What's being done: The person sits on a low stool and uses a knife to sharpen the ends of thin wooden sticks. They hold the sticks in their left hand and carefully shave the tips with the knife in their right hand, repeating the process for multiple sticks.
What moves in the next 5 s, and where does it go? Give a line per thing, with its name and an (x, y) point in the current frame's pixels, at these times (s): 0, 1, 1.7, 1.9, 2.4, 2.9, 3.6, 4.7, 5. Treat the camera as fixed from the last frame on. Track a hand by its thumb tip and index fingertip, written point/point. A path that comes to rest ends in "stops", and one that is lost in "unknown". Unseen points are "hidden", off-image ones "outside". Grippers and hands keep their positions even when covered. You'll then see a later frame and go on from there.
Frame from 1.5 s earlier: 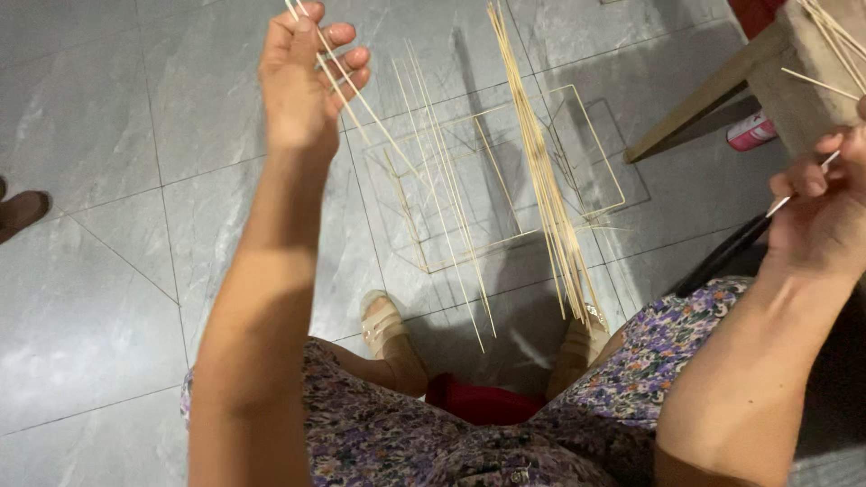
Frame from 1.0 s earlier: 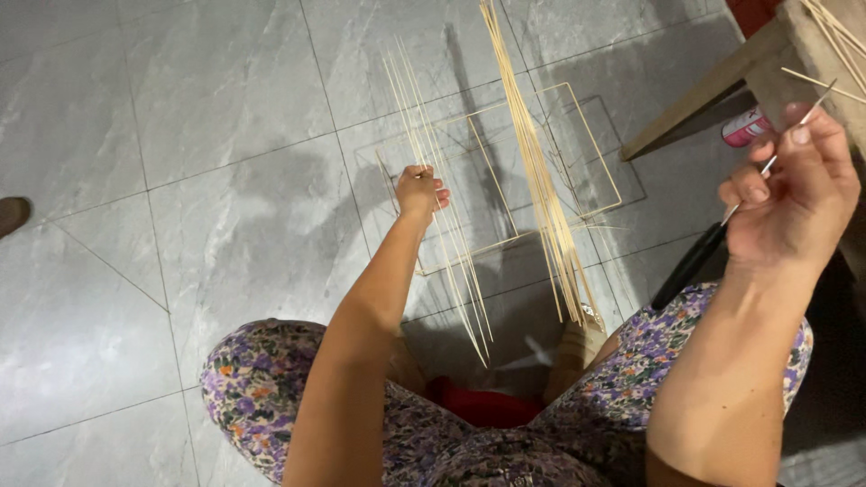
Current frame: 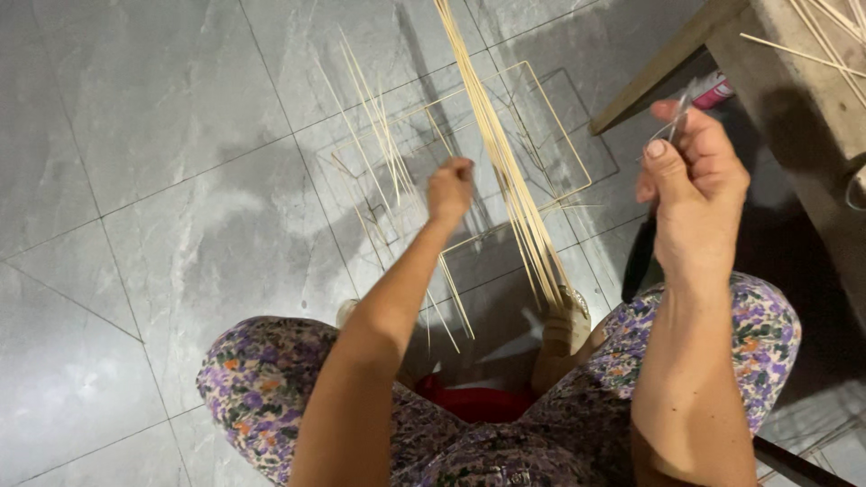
black-handled knife: (658, 196) (631, 215) (587, 231) (584, 225) (605, 224) (595, 269) (597, 276) (603, 274) (595, 274)
long bamboo stick: hidden (491, 200) (525, 174) (552, 208) (502, 218) (500, 210) (494, 212) (503, 218) (514, 218)
left hand: (465, 166)/(467, 163) (483, 140)/(481, 144) (514, 117)/(517, 100) (563, 242)/(607, 217) (532, 195)/(566, 165) (535, 188)/(570, 154) (532, 188)/(573, 155) (554, 191)/(587, 166) (552, 192)/(576, 168)
right hand: (653, 142)/(658, 120) (628, 146)/(619, 116) (557, 184)/(553, 199) (570, 177)/(559, 190) (638, 141)/(580, 115) (612, 217)/(593, 157) (606, 228)/(595, 174) (620, 229)/(605, 179) (616, 229)/(599, 176)

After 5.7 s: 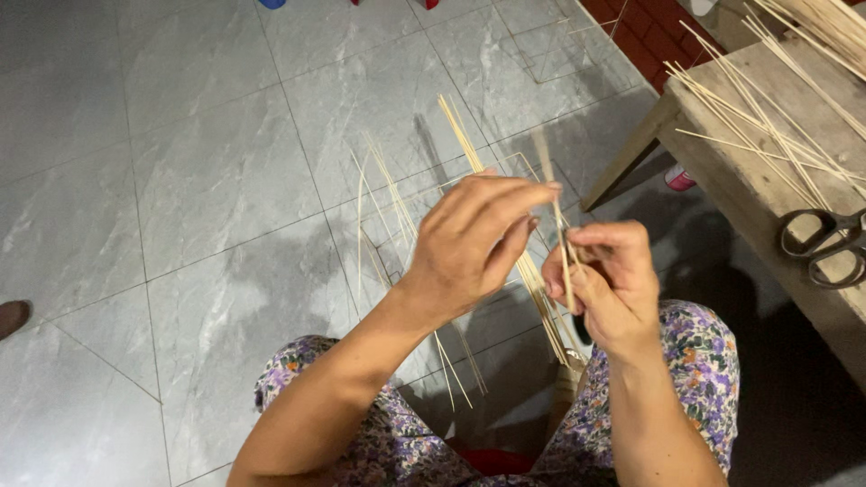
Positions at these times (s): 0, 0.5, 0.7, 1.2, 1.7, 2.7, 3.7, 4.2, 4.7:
black-handled knife: (574, 281) (568, 272) (567, 274) (666, 240) (609, 251) (765, 233) hidden hidden hidden
long bamboo stick: (558, 216) (587, 151) (592, 148) (647, 202) (611, 185) (418, 147) (326, 147) (285, 148) (365, 135)
thin bamboo sliver: hidden hidden hidden (562, 309) (575, 310) (752, 184) hidden hidden hidden
left hand: (533, 218)/(545, 199) (516, 267)/(517, 274) (518, 271)/(513, 280) (481, 358)/(476, 367) (478, 298)/(487, 321) (419, 212)/(443, 205) (334, 168)/(334, 133) (292, 161)/(294, 150) (360, 176)/(364, 149)
right hand: (575, 266)/(581, 237) (534, 272)/(556, 239) (534, 277)/(543, 218) (669, 192)/(679, 174) (601, 209)/(608, 179) (772, 177)/(752, 184) unknown

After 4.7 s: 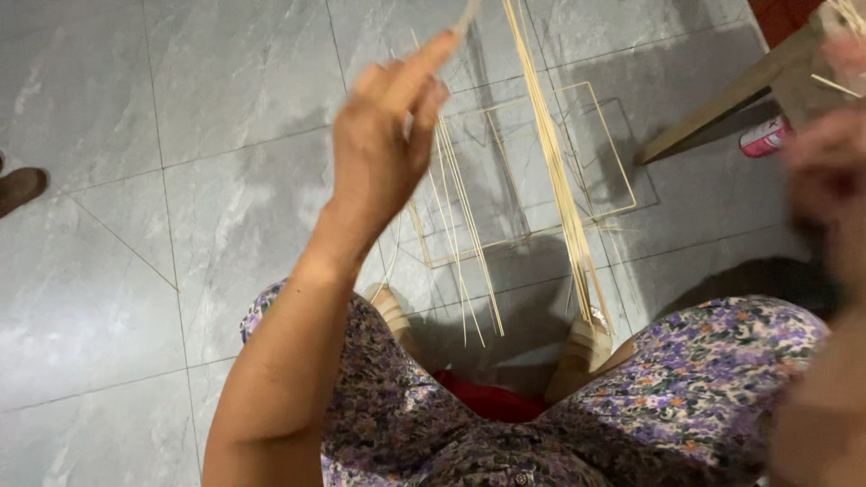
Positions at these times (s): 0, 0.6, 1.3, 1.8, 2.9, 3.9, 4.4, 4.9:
black-handled knife: hidden (612, 241) (627, 262) (622, 268) (619, 267) (617, 258) (608, 263) (607, 260)
long bamboo stick: (457, 30) (529, 179) (551, 182) (556, 196) (549, 199) stops
left hand: (440, 85)/(455, 48) (522, 198)/(544, 163) (556, 207)/(587, 145) (558, 223)/(602, 149) (552, 206)/(598, 149) (535, 198)/(596, 146) (553, 192)/(580, 152) (549, 187)/(588, 152)

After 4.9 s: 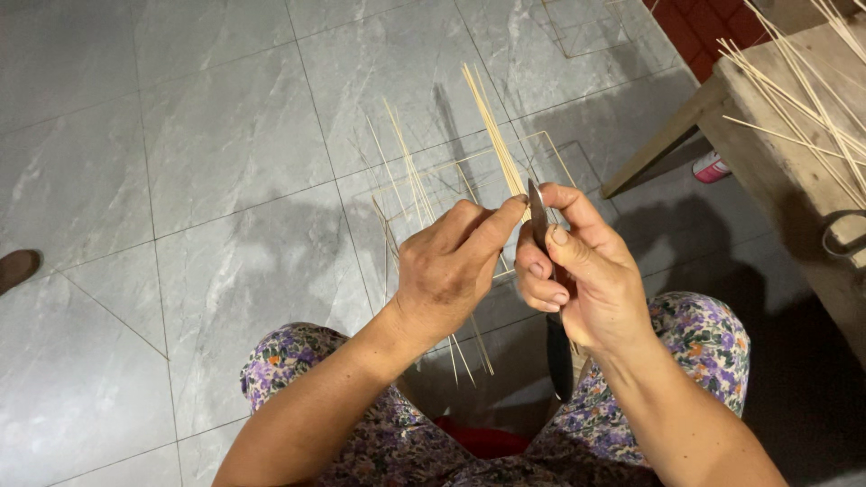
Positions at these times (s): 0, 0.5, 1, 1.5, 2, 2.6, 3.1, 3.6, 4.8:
black-handled knife: (551, 287) (554, 299) (573, 292) (559, 291) (556, 290) (561, 284) (559, 285) (571, 283) (542, 257)
long bamboo stick: (490, 237) (489, 231) (509, 225) (516, 199) (504, 206) (505, 200) (512, 190) (535, 177) (514, 183)
left hand: (497, 228)/(519, 198) (505, 225)/(510, 202) (502, 238)/(514, 228) (509, 229)/(496, 193) (503, 217)/(501, 203) (494, 222)/(504, 206) (495, 223)/(506, 205) (494, 224)/(502, 209) (465, 203)/(493, 249)
right hand: (560, 228)/(536, 203) (553, 225)/(528, 201) (567, 217)/(547, 190) (550, 219)/(529, 200) (544, 219)/(521, 200) (550, 210)/(530, 188) (542, 213)/(519, 191) (544, 211)/(524, 188) (511, 231)/(510, 202)

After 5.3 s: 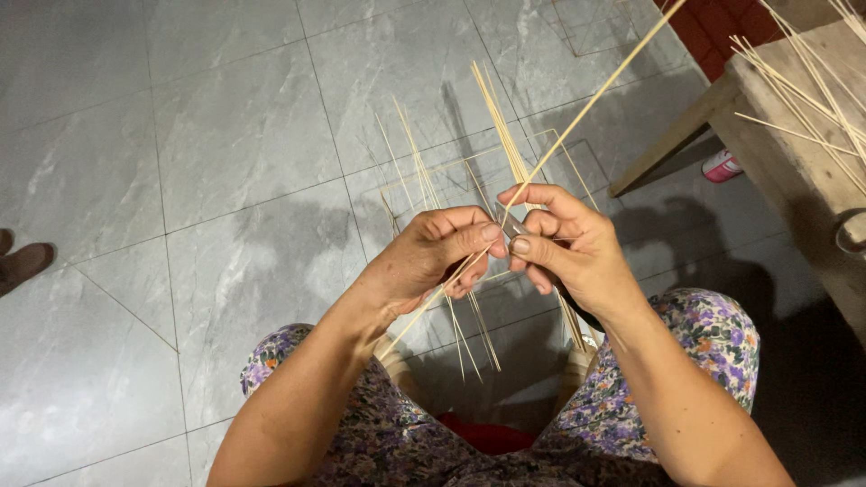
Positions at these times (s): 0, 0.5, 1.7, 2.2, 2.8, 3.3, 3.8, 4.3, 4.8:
black-handled knife: (548, 271) (548, 272) (552, 265) (571, 243) (553, 256) (630, 216) (622, 216) (634, 211) (738, 205)
long bamboo stick: (525, 184) (525, 191) (524, 199) (539, 199) (522, 213) (577, 229) (577, 212) (576, 210) (572, 219)
left hand: (493, 225)/(495, 255) (498, 234)/(498, 266) (500, 231)/(505, 264) (503, 245)/(501, 280) (504, 219)/(510, 255) (513, 270)/(514, 305) (544, 207)/(569, 223) (575, 209)/(590, 231) (537, 261)/(551, 283)
right hand: (517, 239)/(507, 199) (521, 234)/(512, 205) (526, 224)/(519, 201) (551, 195)/(548, 177) (529, 212)/(524, 194) (623, 150)/(622, 138) (618, 153)/(623, 136) (623, 155)/(633, 134) (771, 122)/(776, 114)

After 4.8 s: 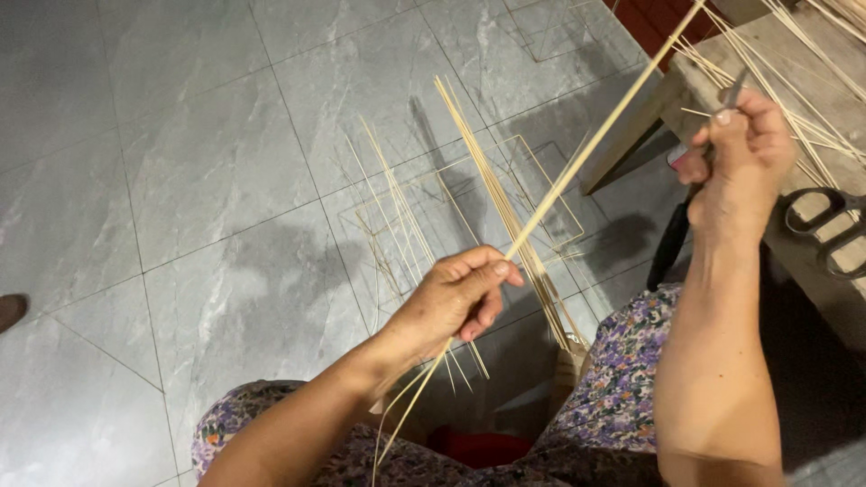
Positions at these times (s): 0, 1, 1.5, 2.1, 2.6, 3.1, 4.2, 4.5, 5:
black-handled knife: (693, 192) (574, 229) (601, 216) (572, 227) outside (800, 244) (535, 235) (544, 252) (535, 270)
long bamboo stick: (534, 221) (470, 223) (472, 183) (518, 207) (382, 97) (467, 95) (455, 176) (465, 193) (463, 197)
split bamboo strip: hidden (562, 156) (562, 183) (538, 182) outside hidden hidden hidden hidden
left hand: (504, 264)/(520, 285) (472, 210)/(481, 213) (470, 175)/(478, 175) (522, 200)/(525, 201) (390, 117)/(364, 79) (447, 157)/(455, 143) (475, 174)/(483, 143) (487, 190)/(497, 157) (489, 195)/(496, 163)
right hand: (715, 110)/(718, 103) (560, 156)/(561, 164) (585, 150)/(584, 146) (538, 176)/(533, 173) outside (862, 165)/(836, 152) (556, 150)/(502, 143) (555, 184)/(523, 141) (544, 196)/(520, 161)

